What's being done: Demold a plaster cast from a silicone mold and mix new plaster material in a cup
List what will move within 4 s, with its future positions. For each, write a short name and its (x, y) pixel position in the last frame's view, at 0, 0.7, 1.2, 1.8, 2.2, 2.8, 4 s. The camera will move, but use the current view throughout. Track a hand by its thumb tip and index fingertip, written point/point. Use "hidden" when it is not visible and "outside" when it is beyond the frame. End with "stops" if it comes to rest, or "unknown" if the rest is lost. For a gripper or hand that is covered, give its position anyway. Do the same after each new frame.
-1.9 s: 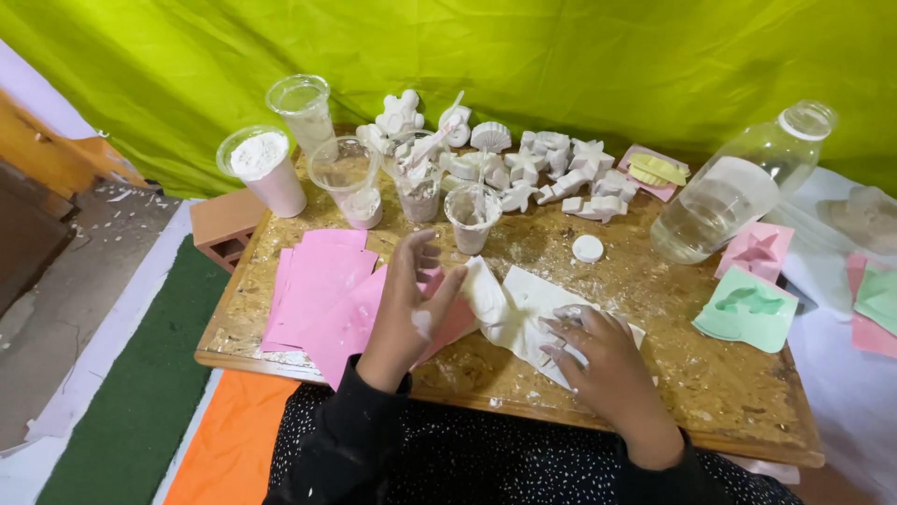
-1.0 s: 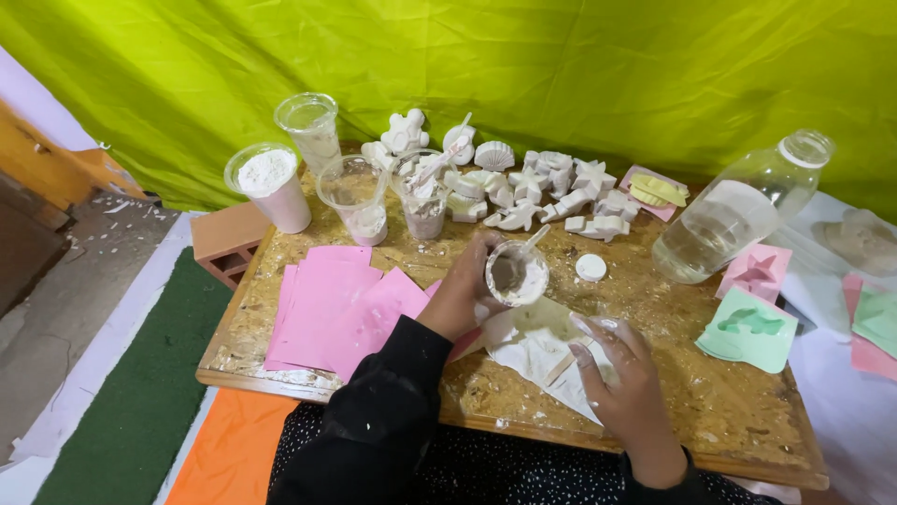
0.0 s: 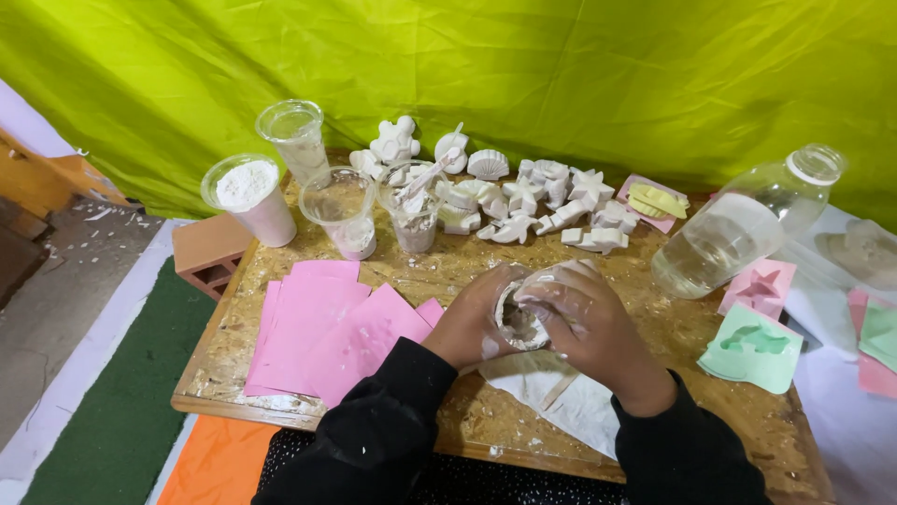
small plaster-coated plastic cup: (520, 316) (518, 308) (521, 296) (535, 308) (534, 288) (518, 276) (519, 264)
plaster-coated plastic spoon: (528, 303) (532, 299) (541, 292) (542, 289) (548, 277) (542, 268) (521, 218)
left hand: (544, 354)/(535, 279) (532, 341)/(515, 286) (540, 335)/(526, 278) (542, 353)/(532, 274) (546, 333)/(531, 259) (525, 279)/(513, 241) (525, 227)/(519, 231)
right hand: (526, 303)/(525, 297) (554, 307)/(549, 303) (555, 318)/(548, 316) (573, 297)/(571, 277) (566, 288)/(567, 268) (570, 278)/(579, 249) (540, 259)/(540, 252)

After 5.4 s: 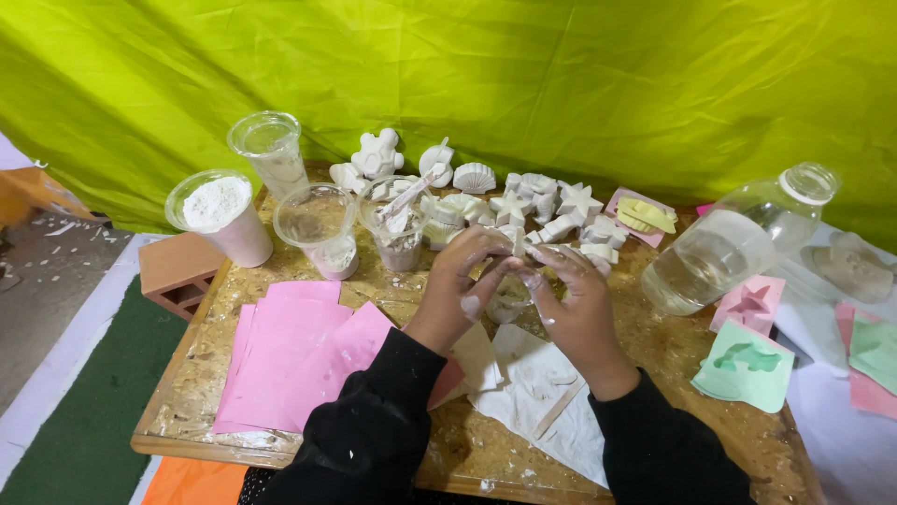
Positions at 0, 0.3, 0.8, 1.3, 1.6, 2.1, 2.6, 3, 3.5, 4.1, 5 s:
plaster-coated plastic spoon: (517, 243) (525, 252) (500, 238) (535, 251) (539, 247) (541, 246) (526, 247) (518, 251) (490, 232) (485, 239) (544, 260)
left hand: (520, 260)/(513, 258) (517, 263)/(521, 258) (502, 249)/(497, 249) (527, 273)/(528, 256) (525, 270)/(525, 255) (519, 287)/(527, 220) (527, 271)/(525, 264) (517, 266)/(515, 265) (511, 256)/(501, 248) (510, 259)/(508, 251) (530, 283)/(528, 256)
right hand: (531, 278)/(530, 260) (534, 276)/(538, 262) (526, 282)/(537, 259) (533, 278)/(535, 270) (535, 278)/(538, 274) (532, 270)/(541, 267) (531, 274)/(528, 267) (523, 279)/(530, 268) (520, 277)/(527, 265) (522, 273)/(527, 263) (544, 277)/(550, 271)

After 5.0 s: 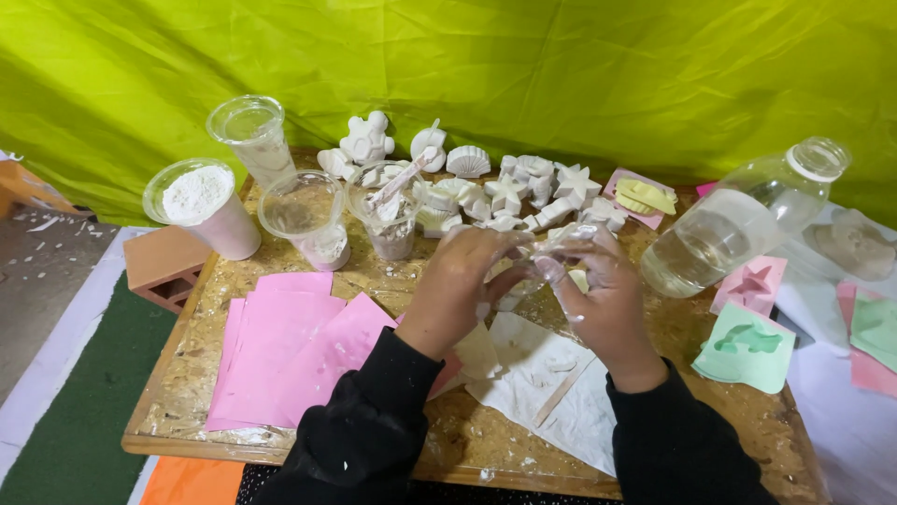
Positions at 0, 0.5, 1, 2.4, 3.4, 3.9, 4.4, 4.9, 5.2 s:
small plaster-coated plastic cup: (513, 282) (517, 274) (497, 260) (528, 284) (536, 290) (542, 304) (575, 272) (362, 167) (330, 166)
plaster-coated plastic spoon: (540, 248) (586, 305) (558, 384) stops
left hand: (526, 271)/(524, 243) (521, 317)/(513, 245) (522, 288)/(488, 218) (514, 298)/(511, 255) (520, 300)/(511, 263) (542, 308)/(537, 260) (542, 326)/(536, 240) (325, 196)/(318, 159) (340, 185)/(241, 141)
right hand: (540, 265)/(546, 258) (602, 291)/(595, 279) (565, 341)/(565, 337) (567, 294)/(574, 280) (526, 335)/(569, 254) (514, 352)/(605, 272) (576, 319)/(677, 227) (598, 302)/(667, 209) (606, 301)/(669, 206)

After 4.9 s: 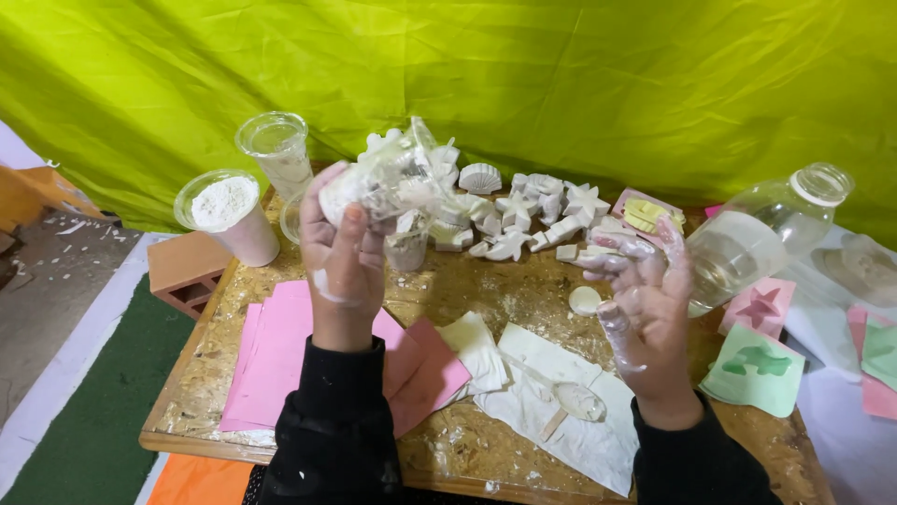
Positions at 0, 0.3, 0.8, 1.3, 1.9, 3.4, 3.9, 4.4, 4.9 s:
small plaster-coated plastic cup: (385, 178) (357, 176) (394, 193) (391, 192) (396, 205) (395, 207) (384, 200) (391, 200) (385, 189)
left hand: (349, 204)/(343, 170) (363, 194)/(277, 152) (406, 203)/(364, 160) (398, 200)/(358, 157) (429, 213)/(381, 168) (401, 210)/(385, 184) (396, 214)/(357, 172) (402, 210)/(367, 157) (403, 211)/(376, 179)
right hand: (604, 313)/(672, 226) (611, 311)/(673, 223) (617, 312)/(671, 224) (608, 312)/(661, 223) (593, 326)/(646, 231) (574, 352)/(629, 242) (577, 358)/(625, 235) (575, 358)/(623, 241) (569, 348)/(630, 239)

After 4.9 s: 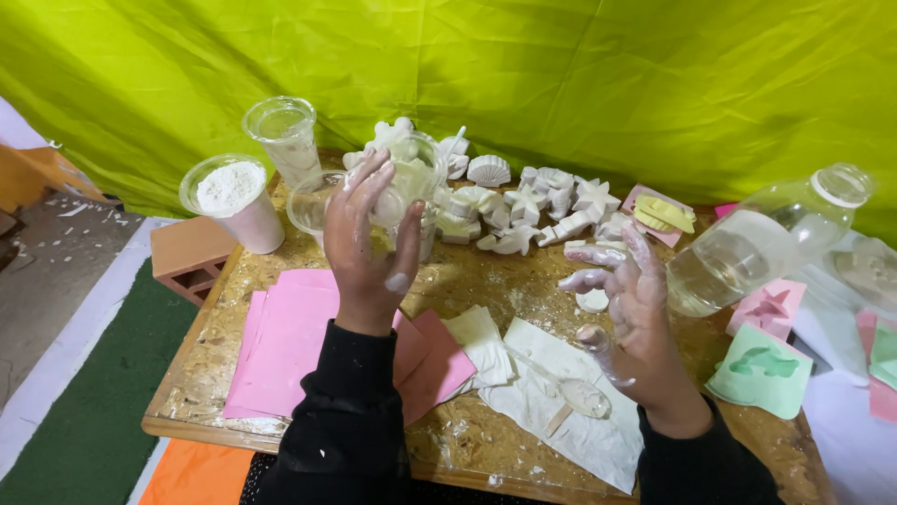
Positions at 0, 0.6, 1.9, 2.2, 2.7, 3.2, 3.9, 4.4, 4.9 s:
small plaster-coated plastic cup: (404, 180) (596, 275) (587, 304) stops
large clear cup with a little plaster powder: (310, 213) (310, 213) (333, 213) (322, 206) (532, 277) (579, 291) (556, 299) (545, 291) (557, 275)
clear plastic spoon: hidden (357, 218) (360, 212) (361, 202) (538, 287) (546, 300) (539, 295) (550, 291) (556, 286)
left hand: (417, 203)/(391, 169) (572, 329)/(541, 298) (371, 223)/(267, 165) (378, 203)/(259, 165) (528, 314)/(494, 220) (547, 320)/(525, 219) (527, 289)/(504, 238) (517, 286)/(488, 221) (507, 277)/(501, 223)
right hand: (582, 346)/(649, 238) (592, 303)/(659, 223) (564, 295)/(618, 228) (588, 278)/(647, 228) (575, 340)/(570, 298) (582, 340)/(606, 305) (572, 346)/(568, 328) (590, 331)/(599, 317) (594, 311)/(601, 298)

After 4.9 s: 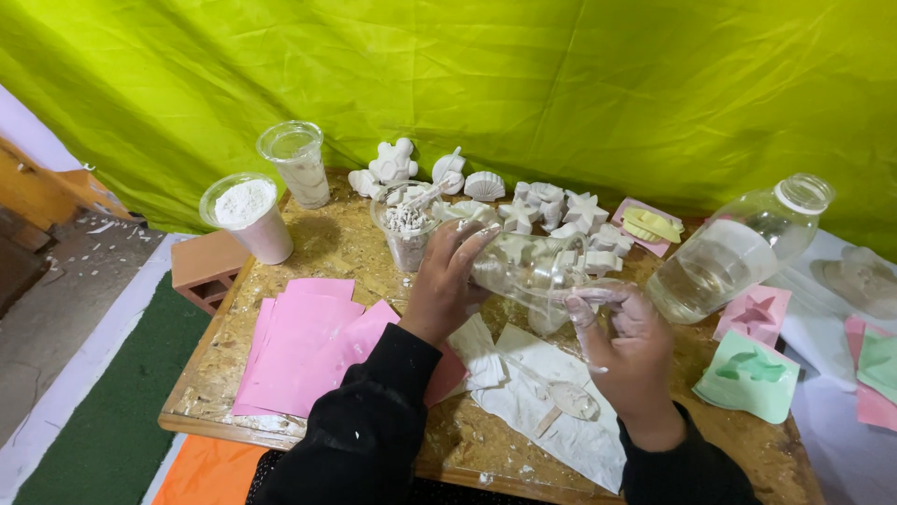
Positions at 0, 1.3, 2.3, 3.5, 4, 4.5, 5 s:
large clear cup with a little plaster powder: (527, 272) (523, 262) (486, 223) (517, 285) (527, 289) (535, 265) (538, 280)
clear plastic spoon: (538, 288) (539, 264) (617, 260) (592, 284) (532, 310) (531, 288) (552, 283)
left hand: (499, 283)/(488, 231) (511, 298)/(490, 229) (498, 268)/(457, 208) (501, 291)/(477, 230) (503, 278)/(484, 232) (515, 291)/(503, 238) (511, 293)/(520, 250)
right hand: (572, 310)/(578, 298) (622, 258)/(620, 257) (712, 245)/(700, 250) (670, 317)/(668, 302) (566, 341)/(540, 332) (575, 308)/(565, 297) (595, 291)/(588, 275)

